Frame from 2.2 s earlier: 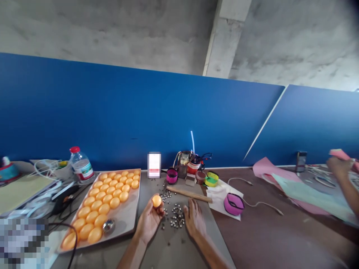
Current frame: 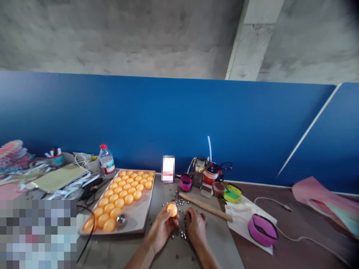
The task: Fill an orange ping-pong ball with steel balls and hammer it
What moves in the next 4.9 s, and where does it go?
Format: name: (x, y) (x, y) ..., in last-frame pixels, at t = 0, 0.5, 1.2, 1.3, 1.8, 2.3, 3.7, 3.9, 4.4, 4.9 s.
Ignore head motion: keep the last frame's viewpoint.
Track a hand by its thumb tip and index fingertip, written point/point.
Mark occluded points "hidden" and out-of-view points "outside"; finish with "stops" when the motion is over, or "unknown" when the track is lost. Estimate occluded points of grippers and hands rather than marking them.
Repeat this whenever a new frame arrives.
small steel ball: hidden hidden hidden hidden (187, 200) (186, 201) (177, 206) stops
left hand: (171, 210)/(175, 205) (169, 208)/(173, 204) (168, 207)/(171, 203) (168, 207)/(171, 201) (168, 206)/(171, 198) (169, 207)/(170, 199) (168, 206)/(171, 202) (168, 205)/(170, 202) (168, 206)/(171, 204) (168, 205)/(170, 205)
right hand: (188, 213)/(185, 217) (188, 213)/(187, 208) (185, 206)/(182, 207) (185, 204)/(181, 205) (188, 201)/(183, 196) (187, 202)/(185, 201) (178, 207)/(179, 207) (177, 209)/(178, 210) stops

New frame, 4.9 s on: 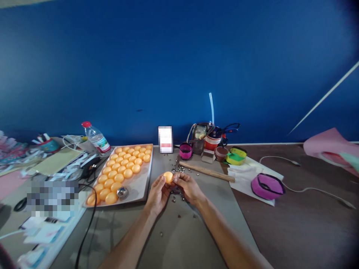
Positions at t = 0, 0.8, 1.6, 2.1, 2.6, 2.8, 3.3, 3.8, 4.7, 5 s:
small steel ball: (173, 177) (173, 179) (174, 180) (174, 181) (168, 177) (168, 177) (169, 178) (167, 178) stops
right hand: (175, 178)/(175, 181) (174, 179)/(174, 181) (173, 181)/(176, 181) (172, 180)/(176, 180) (181, 173)/(182, 172) (180, 179)/(177, 175) (179, 181)/(178, 183) (180, 176)/(177, 180) (179, 175)/(179, 174) (179, 176)/(180, 176)

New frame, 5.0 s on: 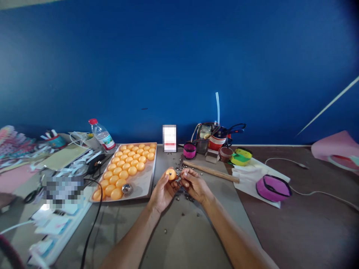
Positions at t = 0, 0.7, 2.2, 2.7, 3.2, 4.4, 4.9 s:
small steel ball: (182, 173) (179, 176) (179, 176) (179, 177) (180, 177) (174, 175) (172, 174)
right hand: (184, 174)/(185, 174) (181, 177)/(181, 177) (180, 178)/(181, 180) (180, 179)/(181, 181) (180, 179)/(181, 180) (180, 175)/(182, 177) (181, 181)/(181, 181)

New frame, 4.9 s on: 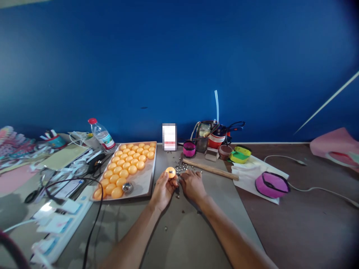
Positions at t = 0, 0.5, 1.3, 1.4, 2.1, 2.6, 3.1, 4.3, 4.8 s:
orange ping-pong ball: (171, 173) (169, 172) (168, 172) (168, 172) (166, 172) (165, 172) (164, 172) stops
wooden-handled hammer: (209, 169) (209, 169) (209, 169) (210, 170) (208, 166) (196, 170) (199, 171) stops
left hand: (167, 172)/(173, 173) (166, 172)/(172, 173) (165, 171)/(170, 173) (165, 171)/(170, 173) (163, 171)/(168, 173) (163, 171)/(167, 171) stops
right hand: (181, 179)/(181, 180) (181, 181)/(180, 184) (204, 171)/(202, 163) (206, 171)/(203, 163) (204, 164)/(201, 159) (193, 170)/(188, 168) stops

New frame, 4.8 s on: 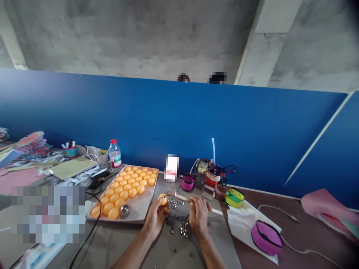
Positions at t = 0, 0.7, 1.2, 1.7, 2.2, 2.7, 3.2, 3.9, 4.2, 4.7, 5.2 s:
wooden-handled hammer: (196, 203) (195, 205) (197, 203) (196, 204) (206, 205) (207, 208) stops
left hand: (162, 197)/(165, 199) (162, 198)/(164, 200) (162, 196)/(165, 200) (163, 198)/(165, 200) (163, 197)/(165, 201) (162, 197)/(165, 200) (161, 196)/(164, 199) (162, 196)/(165, 199) (164, 196)/(166, 200) (167, 199)/(170, 201) (168, 200)/(169, 194)
right hand: (192, 202)/(188, 200) (191, 203)/(187, 200) (193, 201)/(188, 200) (192, 202)/(188, 201) (201, 199)/(199, 197) (201, 202)/(198, 200) (202, 201)/(200, 198) (195, 202)/(192, 202) (192, 205)/(188, 204) (186, 206)/(183, 206) (185, 198)/(186, 200)

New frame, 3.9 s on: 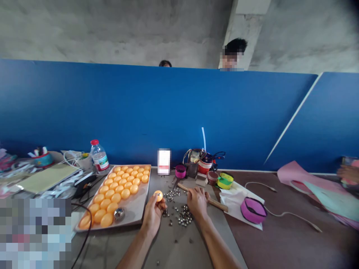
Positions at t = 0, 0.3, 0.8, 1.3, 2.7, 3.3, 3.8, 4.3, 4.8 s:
orange ping-pong ball: (158, 196) (159, 196) (162, 197) (164, 197) (166, 196) (168, 196) (168, 198) (170, 199) (171, 200)
small steel ball: hidden hidden hidden (181, 189) (176, 195) (176, 196) (177, 196) stops
left hand: (157, 194)/(160, 196) (159, 194)/(162, 196) (163, 196)/(166, 198) (164, 197)/(164, 190) (165, 198)/(166, 189) (169, 201)/(166, 190) (169, 202)/(168, 192) (170, 204)/(170, 193) (171, 205)/(170, 194)
right hand: (190, 193)/(188, 193) (188, 195)/(184, 195) (182, 197)/(179, 199) (180, 191)/(181, 193) (178, 198)/(177, 198) (179, 200)/(177, 200) (180, 201)/(178, 201) (181, 203)/(179, 203) (182, 203)/(181, 203)

